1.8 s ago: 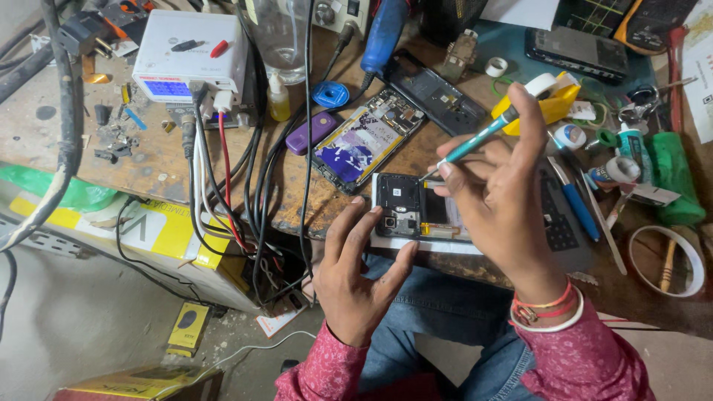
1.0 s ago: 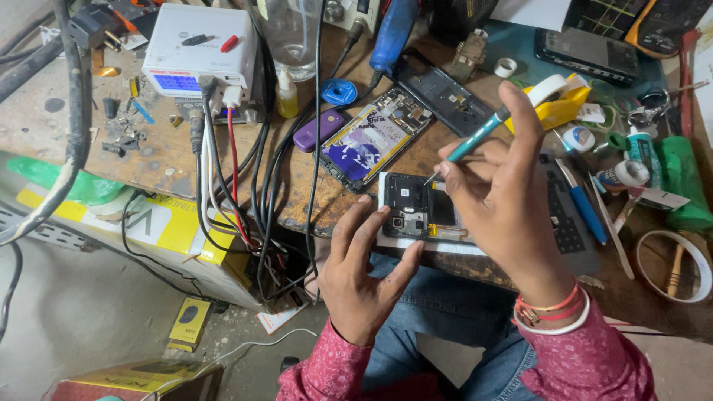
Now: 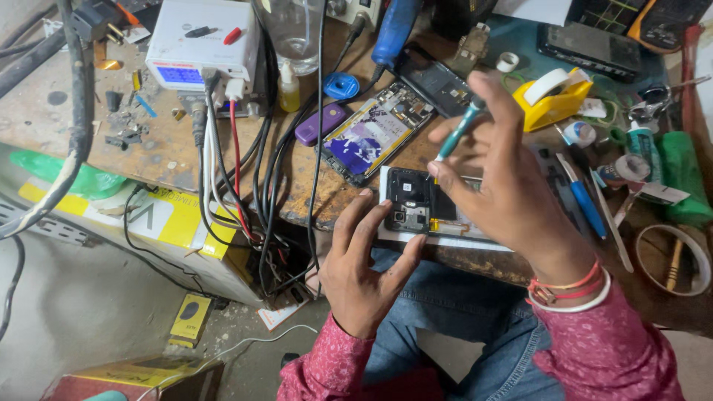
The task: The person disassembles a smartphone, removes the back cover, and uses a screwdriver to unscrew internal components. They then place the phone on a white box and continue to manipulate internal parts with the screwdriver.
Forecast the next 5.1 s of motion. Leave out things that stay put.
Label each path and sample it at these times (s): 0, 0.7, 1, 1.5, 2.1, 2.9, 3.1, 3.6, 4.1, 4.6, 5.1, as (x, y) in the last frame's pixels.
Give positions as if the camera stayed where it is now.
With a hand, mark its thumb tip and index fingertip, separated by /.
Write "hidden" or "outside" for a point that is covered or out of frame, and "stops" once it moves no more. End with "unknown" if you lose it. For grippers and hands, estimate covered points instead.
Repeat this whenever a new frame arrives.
teal precision screwdriver: (455, 138) (451, 137) (446, 139) (645, 189) (631, 198) (458, 177) (457, 178) (456, 178) (412, 190) (438, 182) (442, 179)
right hand: (430, 167)/(479, 88) (426, 158)/(472, 82) (429, 168)/(472, 87) (592, 203)/outside (586, 202)/(699, 185) (433, 194)/(508, 129) (432, 195)/(508, 132) (431, 197)/(509, 136) (400, 209)/(435, 142) (421, 206)/(488, 129) (421, 204)/(491, 131)

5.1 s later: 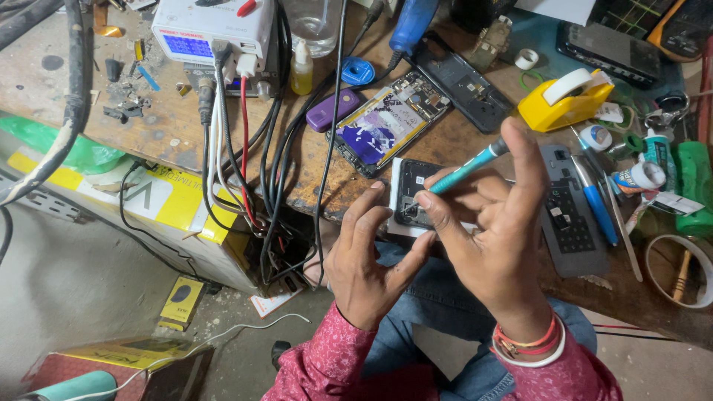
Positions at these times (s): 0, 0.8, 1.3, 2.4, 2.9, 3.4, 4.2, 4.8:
teal precision screwdriver: (455, 177) (431, 179) (444, 175) (415, 186) (666, 197) (637, 203) (490, 209) (484, 210)
opened black smartphone with white battery: (443, 202) (457, 208) (451, 200) (450, 201) (459, 205) (458, 205) (460, 200) (460, 200)
left hand: (427, 237)/(386, 211) (430, 236)/(398, 194) (428, 233)/(398, 195) (419, 233)/(392, 195) (417, 234)/(386, 195) (414, 235)/(383, 197) (420, 238)/(389, 197) (419, 238)/(389, 197)
right hand: (430, 201)/(511, 130) (418, 197)/(466, 127) (420, 196)/(467, 120) (401, 205)/(439, 127) (611, 199)/outside (596, 202)/(712, 200) (469, 224)/(560, 176) (464, 227)/(550, 187)

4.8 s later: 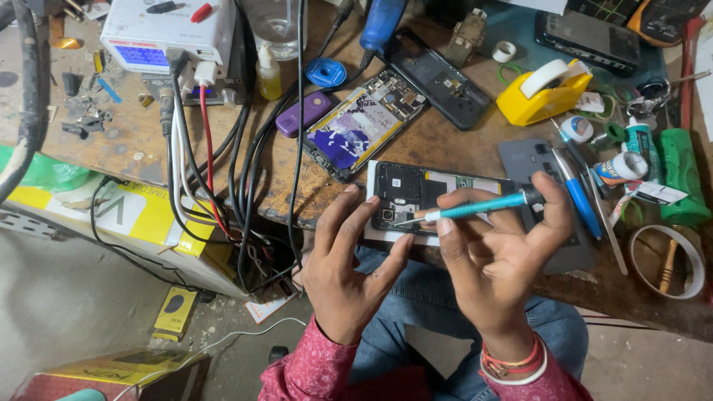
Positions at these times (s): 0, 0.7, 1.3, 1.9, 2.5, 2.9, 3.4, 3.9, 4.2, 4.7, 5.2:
teal precision screwdriver: (468, 208) (425, 199) (426, 200) (396, 205) (386, 214) (526, 215) (677, 215) (610, 215) (617, 216) (581, 181) (477, 139)
opened black smartphone with white battery: (443, 198) (443, 202) (443, 203) (432, 197) (430, 204) (423, 204) (424, 207) (425, 207) (424, 208) (436, 206) (437, 206)
left hand: (404, 240)/(371, 199) (405, 237)/(371, 199) (401, 238)/(369, 198) (378, 242)/(353, 200) (373, 245)/(347, 203) (373, 243)/(343, 206) (381, 240)/(350, 203) (380, 241)/(349, 206) (382, 241)/(351, 204) (392, 240)/(360, 202) (403, 243)/(369, 203)
right hand: (449, 227)/(532, 181) (405, 211)/(455, 143) (404, 223)/(450, 147) (377, 225)/(410, 142) (380, 230)/(394, 160) (374, 249)/(382, 181) (624, 202)/outside (575, 212)/(685, 196) (581, 211)/(691, 197) (543, 186)/(666, 159) (443, 149)/(538, 93)

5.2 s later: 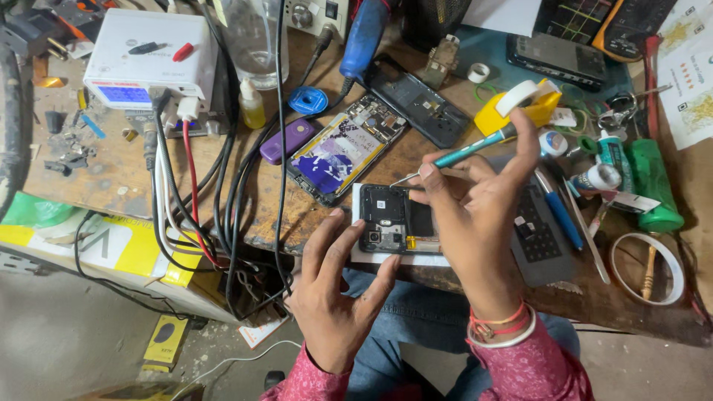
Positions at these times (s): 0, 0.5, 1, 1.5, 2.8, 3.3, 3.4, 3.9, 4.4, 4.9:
teal precision screwdriver: (458, 156) (455, 158) (454, 157) (414, 155) (410, 145) (421, 141) (415, 146) (449, 176) (466, 179) (511, 280)
opened black smartphone with white battery: (423, 222) (422, 222) (422, 223) (417, 222) (421, 221) (422, 219) (423, 220) (434, 217) (446, 223) (463, 313)
left hand: (392, 260)/(357, 222) (393, 261)/(357, 225) (393, 260)/(357, 223) (394, 259)/(358, 223) (395, 255)/(360, 219) (393, 252)/(359, 217) (394, 251)/(358, 217) (389, 252)/(322, 221) (390, 249)/(335, 231) (440, 367)/(435, 323)
right hand: (426, 166)/(512, 111) (423, 170)/(504, 113) (421, 172)/(503, 117) (398, 180)/(445, 113) (391, 170)/(422, 86) (402, 160)/(449, 83) (400, 169)/(441, 91) (436, 234)/(439, 152) (443, 235)/(459, 187) (470, 329)/(472, 277)

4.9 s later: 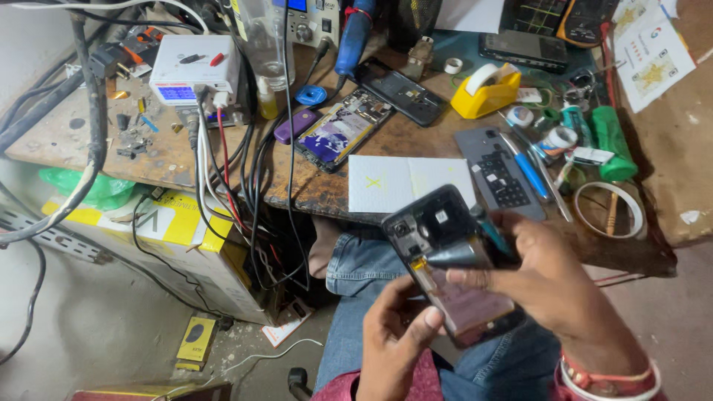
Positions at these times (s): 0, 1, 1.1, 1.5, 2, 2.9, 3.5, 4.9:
teal precision screwdriver: (492, 234) outside outside (549, 190) (502, 162) (547, 212) (543, 225) (527, 179)
opened black smartphone with white battery: (453, 267) outside (486, 389) (429, 321) (437, 295) (452, 277) (457, 274) (449, 271)
left hand: (435, 313)/(431, 281) (492, 391)/(504, 369) (488, 379)/(496, 352) (427, 313)/(426, 282) (437, 284)/(433, 259) (453, 268)/(451, 244) (459, 265)/(457, 245) (450, 260)/(450, 244)
right hand: (459, 277)/(460, 238) outside/(520, 383) (575, 393)/(573, 383) (515, 192)/(546, 186) (485, 179)/(506, 166) (481, 213)/(520, 195) (489, 221)/(515, 201) (497, 191)/(572, 142)

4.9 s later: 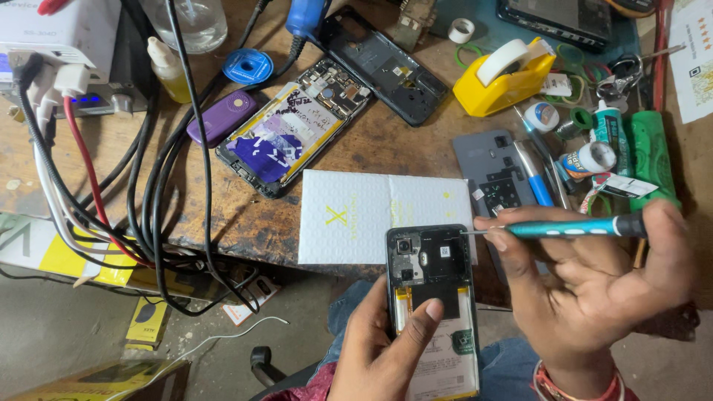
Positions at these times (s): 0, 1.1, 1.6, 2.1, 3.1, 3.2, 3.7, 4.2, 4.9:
teal precision screwdriver: (554, 229) (551, 241) (546, 218) (523, 213) (527, 210) (544, 206) (533, 187) (487, 256) (443, 292)
right hand: (506, 227)/(642, 204) (496, 236)/(630, 195) (508, 226)/(614, 171) (496, 223)/(598, 158) (497, 233)/(597, 172) (523, 218)/(636, 159) (495, 193)/(563, 101) (466, 241)/(569, 167) (441, 266)/(484, 254)

